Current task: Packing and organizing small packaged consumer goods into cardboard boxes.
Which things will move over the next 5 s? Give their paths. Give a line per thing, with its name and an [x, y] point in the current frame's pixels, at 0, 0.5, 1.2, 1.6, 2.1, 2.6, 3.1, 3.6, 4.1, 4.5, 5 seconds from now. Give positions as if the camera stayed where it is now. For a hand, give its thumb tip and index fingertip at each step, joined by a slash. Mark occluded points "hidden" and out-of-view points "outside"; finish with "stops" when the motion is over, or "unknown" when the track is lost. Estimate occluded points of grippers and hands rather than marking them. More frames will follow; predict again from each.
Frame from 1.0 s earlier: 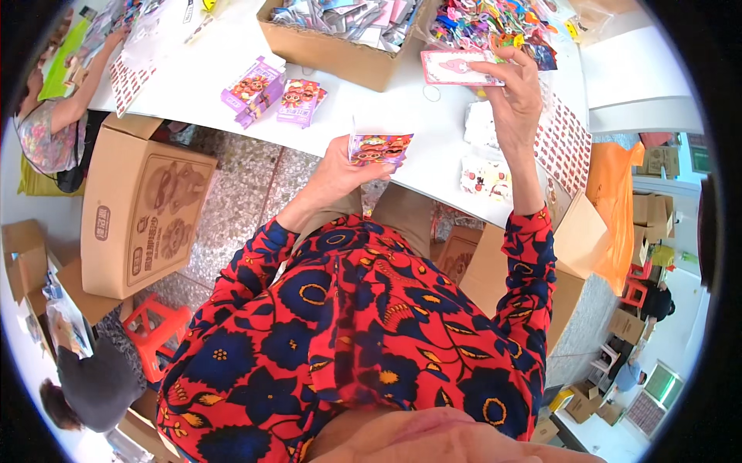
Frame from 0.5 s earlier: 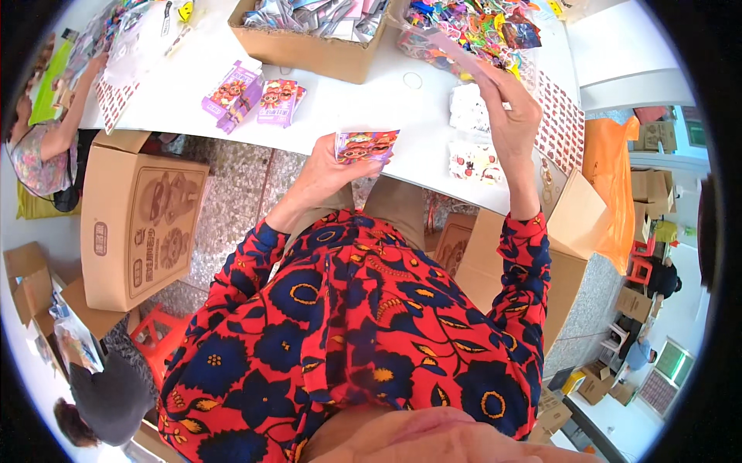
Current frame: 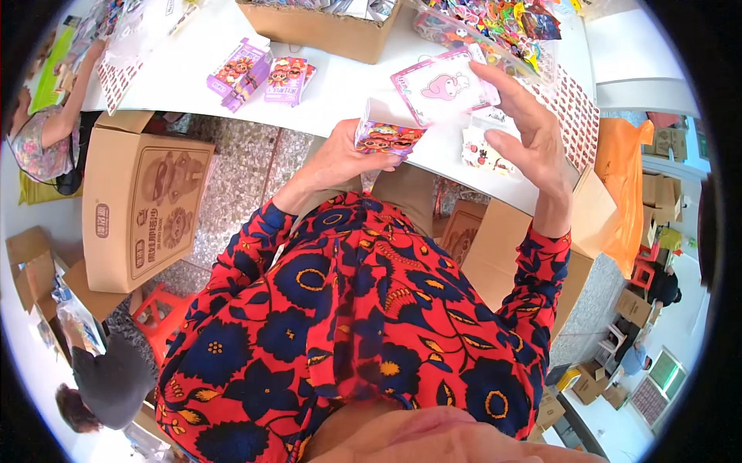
small purple cartoon carton: [388, 135] [390, 138] [391, 143] [378, 142] [387, 144] [393, 146] [403, 149] [421, 149] stops
pink-bordered cartoon card packet: [444, 87] [433, 98] hidden hidden hidden hidden hidden hidden hidden hidden hidden
small white printed sticker: hidden hidden hidden hidden hidden hidden [501, 105] [475, 124] [446, 131] [444, 132] [432, 129]
left hand: [397, 160]/[405, 138] [396, 166]/[405, 144] [399, 171]/[409, 151] [390, 165]/[398, 147] [399, 167]/[406, 149] [403, 168]/[409, 150] [411, 169]/[416, 155] [418, 173]/[426, 158] [425, 175]/[433, 160] [426, 180]/[436, 164] [426, 178]/[430, 163]
right hand: [491, 132]/[477, 73] [474, 106]/[459, 89] [433, 125]/[414, 103] [486, 110]/[483, 91] [487, 108]/[488, 99] [480, 109]/[482, 106] [507, 105]/[508, 100] [478, 130]/[477, 123] [467, 130]/[459, 122] [472, 133]/[464, 123] [511, 97]/[509, 89]

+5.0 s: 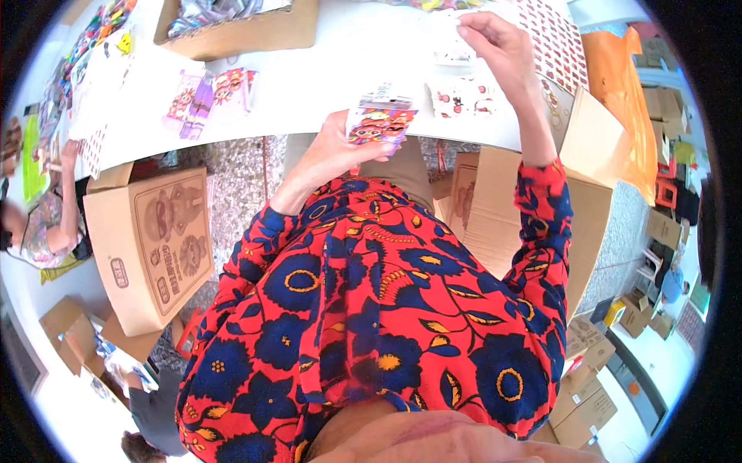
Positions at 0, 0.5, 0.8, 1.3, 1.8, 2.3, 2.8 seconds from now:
small purple cartoon carton: [381, 123] [378, 125] [371, 122] [375, 124] [384, 121] [366, 115] [340, 99]
small cream cartoon sticker: hidden hidden [466, 97] [485, 86] [398, 102] hidden hidden
left hand: [391, 146]/[395, 128] [386, 142]/[386, 117] [382, 143]/[382, 120] [385, 146]/[384, 121] [389, 146]/[392, 120] [373, 137]/[373, 108] [351, 119]/[353, 96]
right hand: [463, 31]/[459, 23] [475, 83]/[469, 75] [468, 103]/[466, 95] [479, 90]/[478, 89] [421, 101]/[423, 96] [438, 3]/outside outside

